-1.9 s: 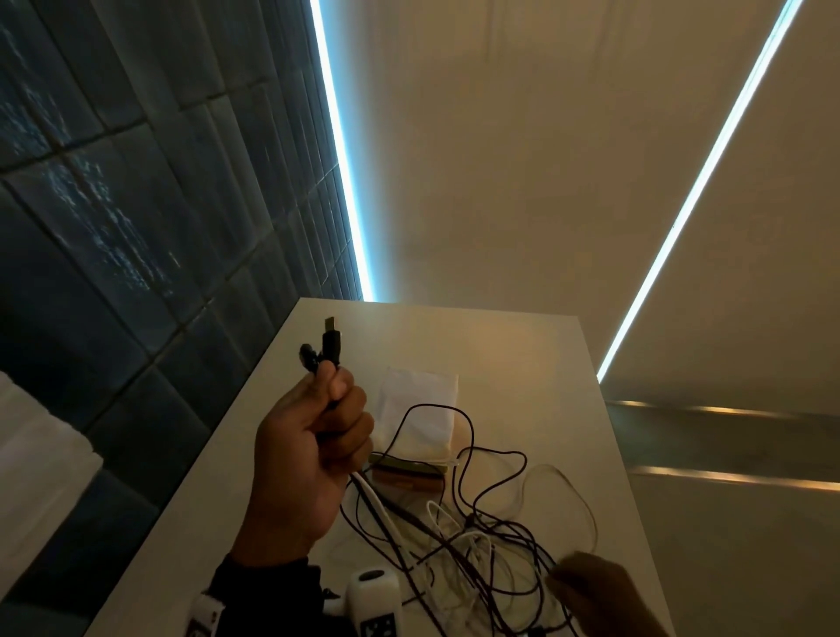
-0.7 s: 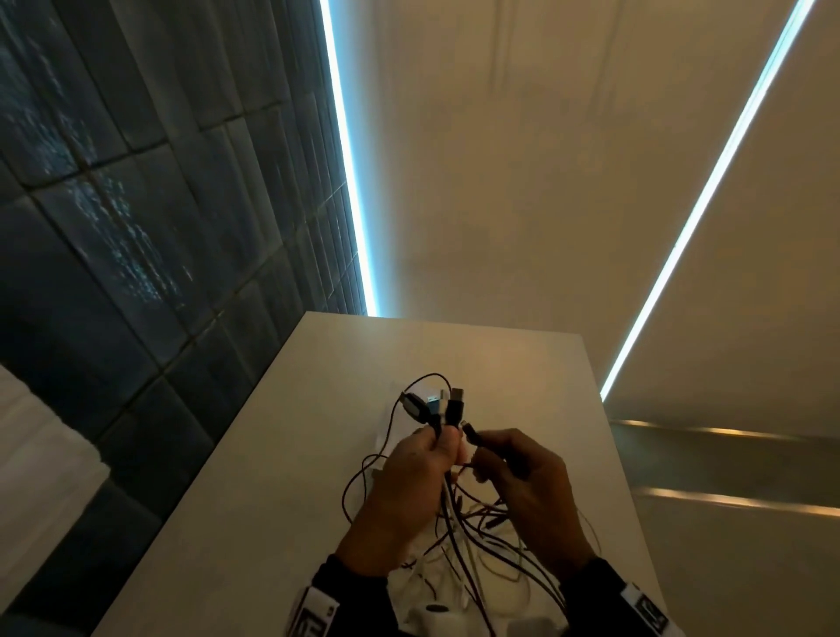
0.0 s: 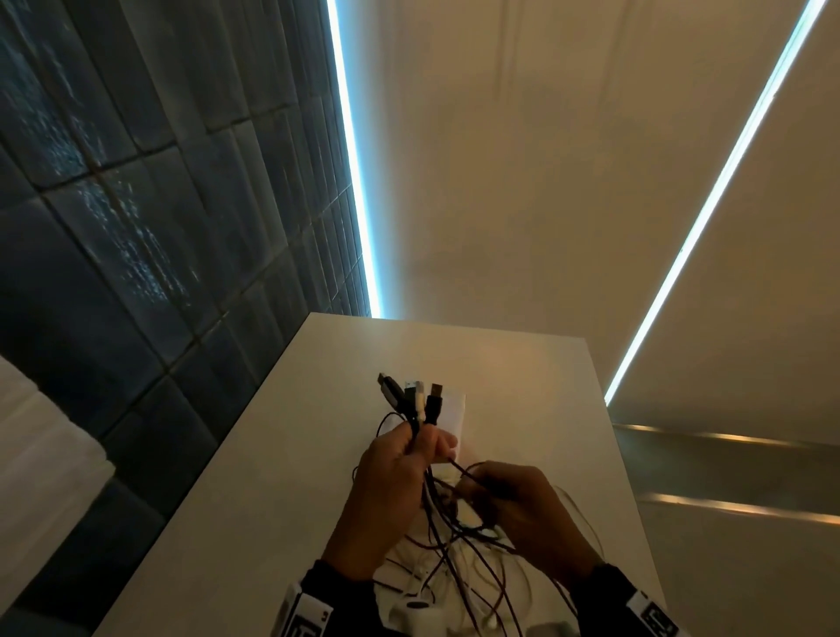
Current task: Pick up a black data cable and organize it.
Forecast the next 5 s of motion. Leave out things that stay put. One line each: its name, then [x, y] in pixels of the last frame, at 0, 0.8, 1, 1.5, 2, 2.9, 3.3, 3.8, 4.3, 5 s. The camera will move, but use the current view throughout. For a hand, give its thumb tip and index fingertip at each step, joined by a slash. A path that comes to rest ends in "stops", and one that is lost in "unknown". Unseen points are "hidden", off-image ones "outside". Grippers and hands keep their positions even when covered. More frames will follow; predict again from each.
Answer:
bundle of data cables: [420, 433] [393, 436] [370, 433] [340, 429] [386, 437] [356, 433] [331, 430] [376, 440] [366, 438] [302, 439]
black data cable: [472, 478] [448, 481] [425, 476] [426, 484] [415, 463] [415, 491] [411, 500] [406, 468] [412, 467] [365, 463]
left hand: [430, 423]/[451, 451] [398, 418]/[421, 442] [370, 411]/[391, 434] [343, 405]/[364, 425] [384, 415]/[402, 432] [355, 407]/[373, 431] [334, 400]/[354, 422] [374, 417]/[403, 429] [365, 412]/[379, 435] [298, 405]/[315, 427]
right hand: [463, 486]/[459, 499] [453, 482]/[460, 505] [450, 491]/[454, 521] [465, 489]/[463, 513] [422, 470]/[423, 484] [441, 504]/[452, 536] [458, 519]/[468, 552] [411, 462]/[415, 494] [425, 483]/[439, 512] [452, 509]/[460, 538]

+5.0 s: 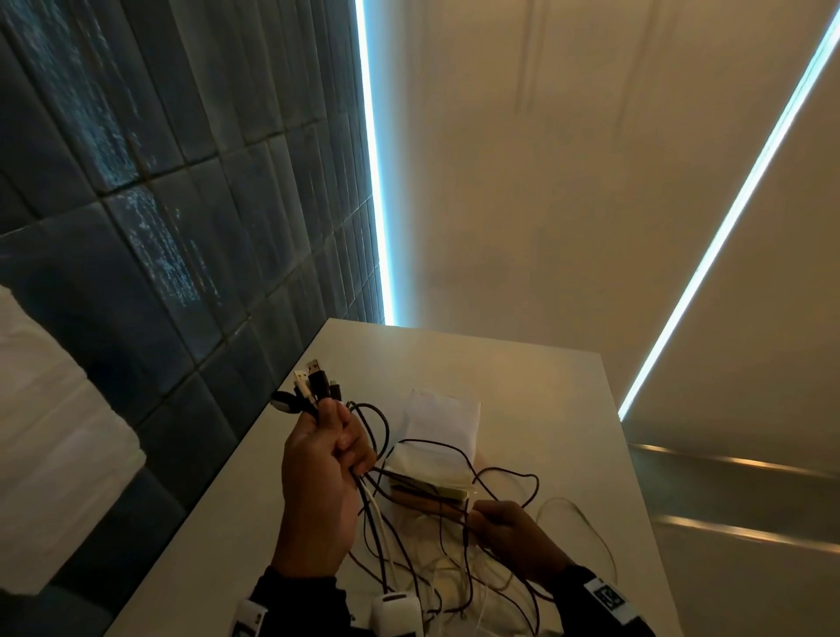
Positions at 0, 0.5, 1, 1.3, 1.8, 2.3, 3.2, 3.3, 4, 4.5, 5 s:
bundle of data cables: [333, 431] [371, 440] [339, 430] [332, 436] [333, 436] [345, 454] [328, 438] [330, 441] [370, 440] [323, 432] [309, 430]
black data cable: [387, 460] [408, 449] [392, 446] [385, 444] [386, 458] [371, 462] [377, 447] [378, 450] [409, 446] [376, 434] [364, 441]
left hand: [329, 400]/[346, 420] [368, 411]/[392, 429] [336, 401]/[347, 418] [327, 407]/[338, 423] [332, 406]/[345, 423] [335, 426]/[355, 430] [324, 410]/[333, 427] [325, 411]/[334, 428] [366, 412]/[376, 430] [316, 398]/[326, 416] [305, 400]/[320, 419]
right hand: [467, 512]/[474, 540] [416, 454]/[412, 476] [434, 494]/[437, 523] [443, 511]/[438, 539] [470, 486]/[463, 498] [389, 473]/[373, 479] [457, 528]/[462, 557] [460, 527]/[464, 554] [406, 483]/[408, 503] [427, 510]/[432, 543] [441, 485]/[435, 504]

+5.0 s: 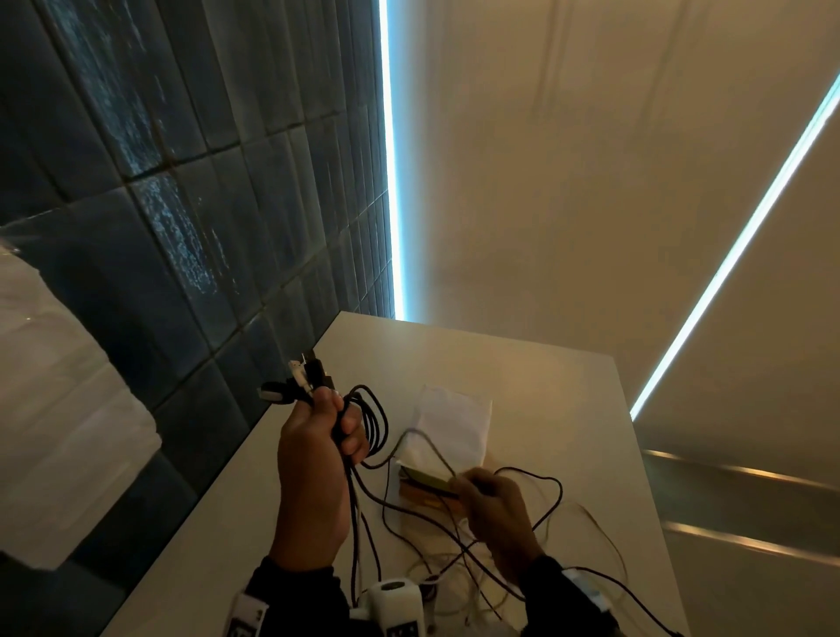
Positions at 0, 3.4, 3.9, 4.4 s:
bundle of data cables: [328, 420] [425, 412] [369, 405] [398, 406]
black data cable: [381, 433] [478, 434] [539, 417] [498, 500]
left hand: [325, 390]/[340, 409] [422, 383]/[436, 407] [360, 375]/[378, 391] [392, 377]/[403, 397]
right hand: [454, 481]/[448, 500] [506, 516]/[497, 504] unknown

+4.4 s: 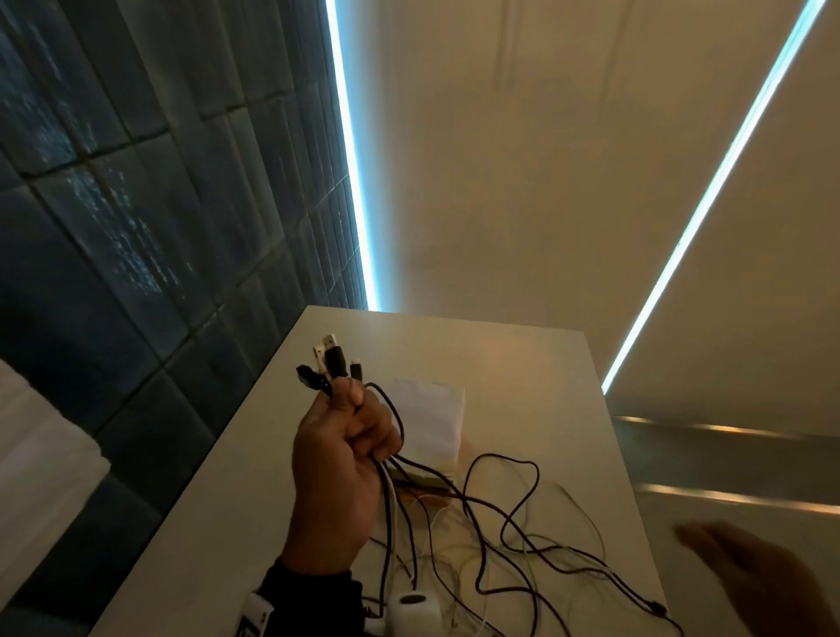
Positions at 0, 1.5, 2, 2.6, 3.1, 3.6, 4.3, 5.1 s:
bundle of data cables: [354, 414] [429, 438] [261, 406] [340, 412] [386, 412] [427, 428] [412, 427] [311, 418]
black data cable: [518, 506] [518, 506] [518, 506] [518, 506] [551, 549] [488, 536] [475, 548] [431, 522]
left hand: [347, 382]/[359, 404] [423, 389]/[453, 411] [228, 341]/[218, 361] [325, 355]/[356, 375] [381, 369]/[398, 399] [457, 412]/[465, 411] [416, 392]/[438, 436] [314, 382]/[331, 416]
right hand: [625, 498]/[633, 490] [450, 477]/[442, 540] unknown

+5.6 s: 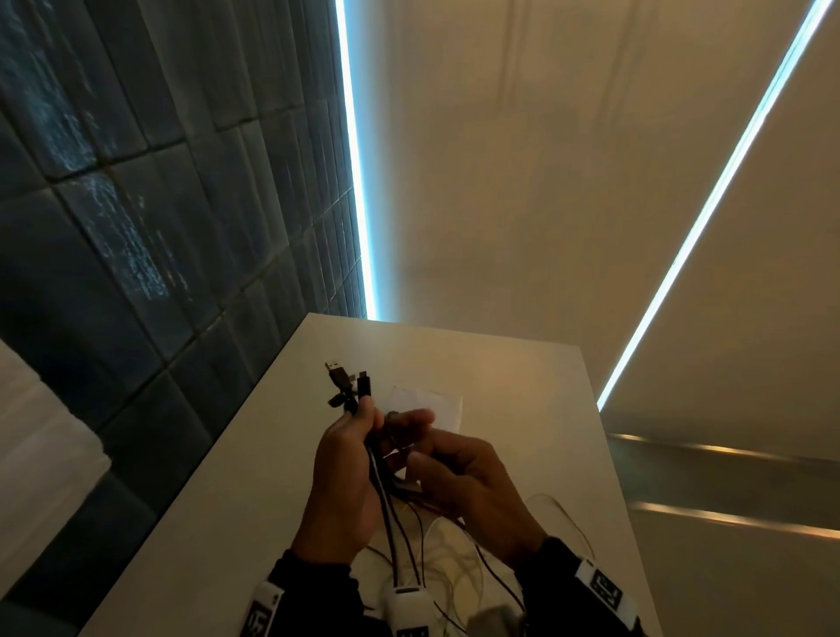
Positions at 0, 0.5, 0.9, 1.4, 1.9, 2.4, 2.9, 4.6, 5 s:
bundle of data cables: [365, 433] [351, 428] [326, 428] [341, 443] [333, 440] [326, 440] [343, 450] [312, 442] hidden
black data cable: [409, 453] [399, 452] [380, 454] [416, 437] [378, 472] [372, 460] [420, 424] [486, 484] hidden
left hand: [366, 396]/[386, 423] [353, 392]/[369, 424] [324, 387]/[342, 424] [343, 407]/[360, 431] [328, 397]/[344, 428] [323, 397]/[341, 432] [343, 414]/[358, 434] [305, 404]/[329, 433] unknown
right hand: [413, 454]/[414, 478] [420, 491]/[431, 518] [431, 514]/[430, 526] [426, 438]/[427, 452] [415, 489]/[420, 511] [431, 507]/[433, 536] [442, 440]/[436, 446] [618, 513]/[629, 551] unknown

